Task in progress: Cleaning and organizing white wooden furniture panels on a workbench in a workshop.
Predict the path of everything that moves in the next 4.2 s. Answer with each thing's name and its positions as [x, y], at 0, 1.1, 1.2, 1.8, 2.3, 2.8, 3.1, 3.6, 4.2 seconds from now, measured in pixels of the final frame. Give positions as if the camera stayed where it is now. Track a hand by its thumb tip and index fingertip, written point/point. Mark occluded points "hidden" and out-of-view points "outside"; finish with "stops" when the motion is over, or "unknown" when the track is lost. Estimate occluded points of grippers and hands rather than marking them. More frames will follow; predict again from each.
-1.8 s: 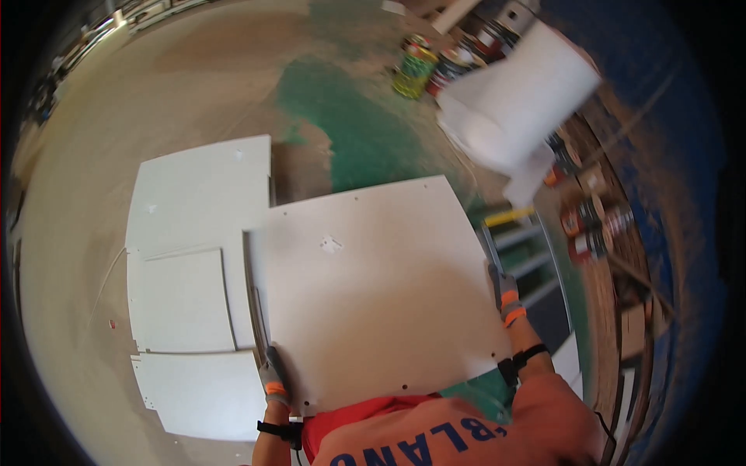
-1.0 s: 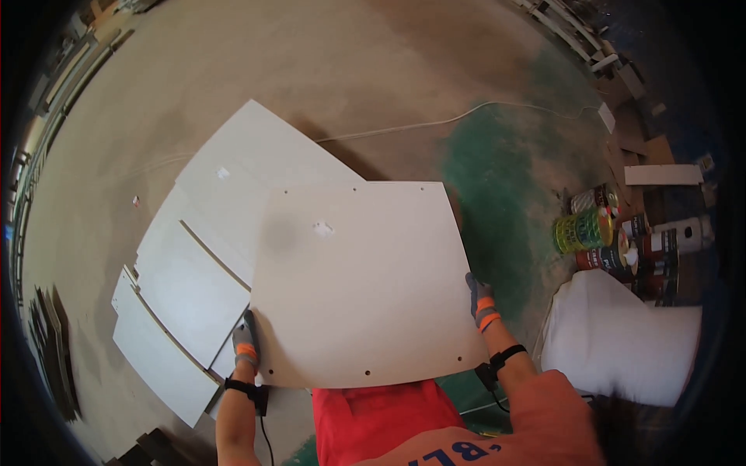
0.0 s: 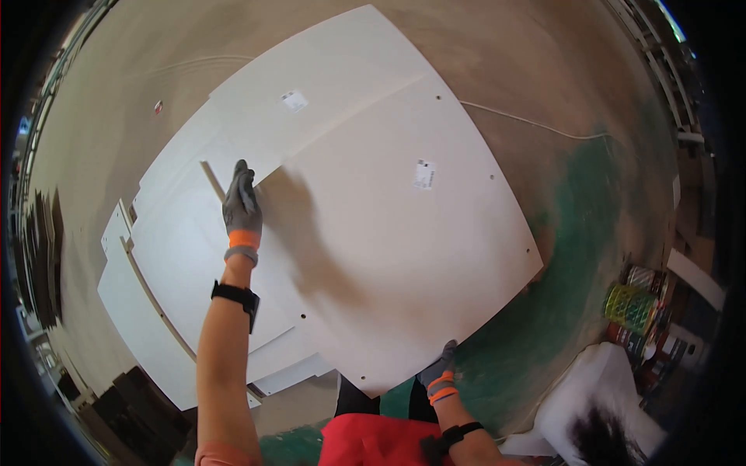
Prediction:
white square panel with holes and label: [394, 233] [392, 207] [376, 217] [362, 194] [360, 183] [344, 186] stops
left hand: [243, 185]/[241, 170] [345, 357]/[347, 356] [342, 362]/[351, 358] [342, 353]/[345, 351] [339, 349]/[338, 352] [327, 367]/[308, 365] [392, 436]/[373, 426] [368, 396]/[368, 388] [366, 393]/[364, 396]
right hand: [453, 341]/[436, 334] [540, 218]/[544, 213] [527, 206]/[528, 211] [511, 183]/[517, 190] [507, 170]/[520, 161] [337, 292]/[330, 290] [429, 351]/[433, 350] [439, 263]/[437, 276] [429, 268]/[431, 272]

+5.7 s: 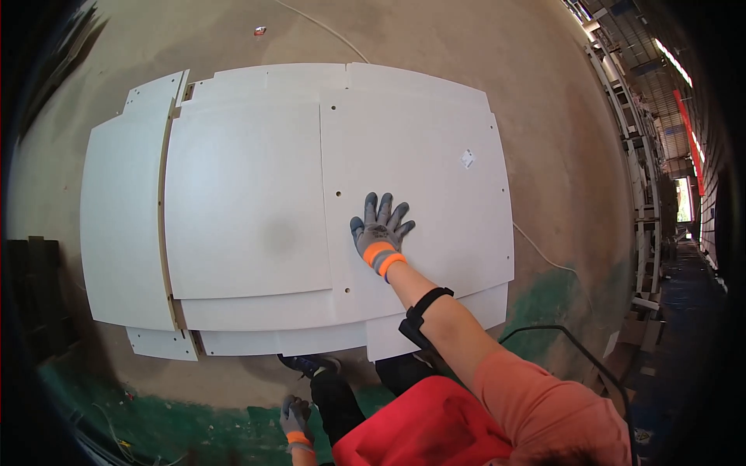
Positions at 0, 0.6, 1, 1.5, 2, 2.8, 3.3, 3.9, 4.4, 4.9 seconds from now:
left hand: [293, 401]/[294, 395] [284, 432]/[286, 429] unknown
right hand: [359, 220]/[375, 197] [345, 228]/[360, 201] unknown

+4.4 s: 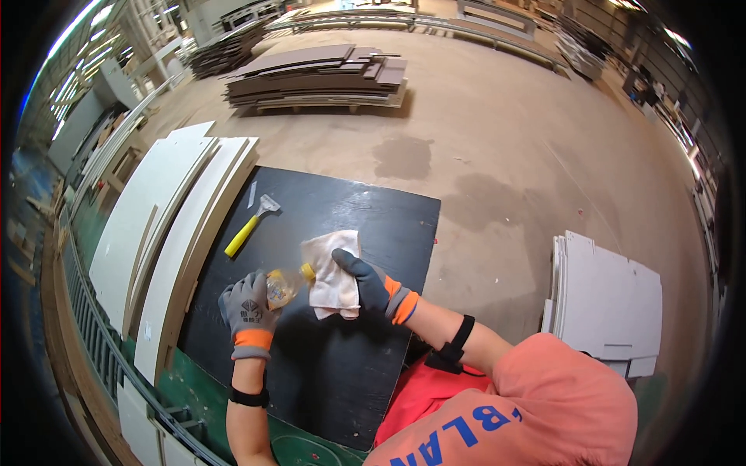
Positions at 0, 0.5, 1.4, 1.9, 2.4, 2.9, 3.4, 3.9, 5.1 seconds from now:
white cleaning rag: [332, 274] [358, 280] [556, 452] outside outside [654, 406] [656, 320] [630, 294] [631, 285]
left hand: [277, 307]/[264, 275] [278, 276]/[275, 266] [511, 360]/[509, 365] [572, 373]/[569, 374] [633, 388]/[629, 390] [618, 375]/[612, 372] [634, 331]/[631, 317] [634, 332]/[627, 319] unknown
right hand: [340, 249]/[318, 274] [380, 267]/[362, 285] [564, 456]/[559, 448] outside outside [657, 405]/[651, 402] [659, 313]/[655, 313] [630, 298]/[630, 287] [630, 289]/[631, 278]

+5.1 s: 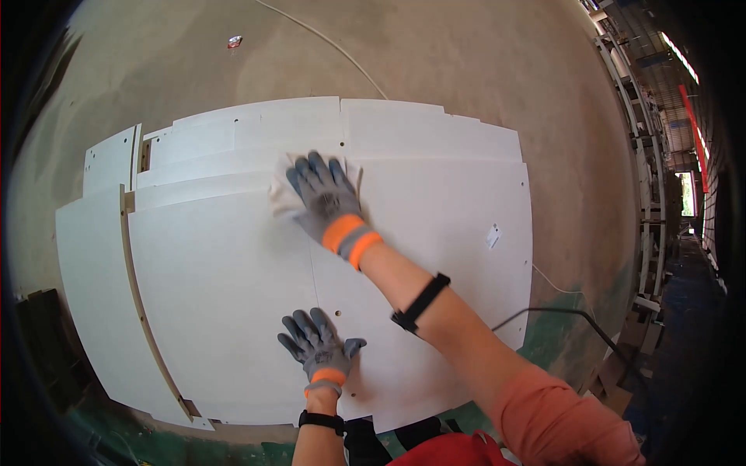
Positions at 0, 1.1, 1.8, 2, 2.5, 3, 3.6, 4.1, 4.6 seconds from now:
white cleaning rag: [312, 189] [311, 227] [451, 319] [428, 432] outside outside hidden hidden hidden
right hand: [295, 211]/[295, 169] [296, 246]/[295, 205] [454, 323]/[436, 319] [435, 425]/[420, 426] outside outside unknown

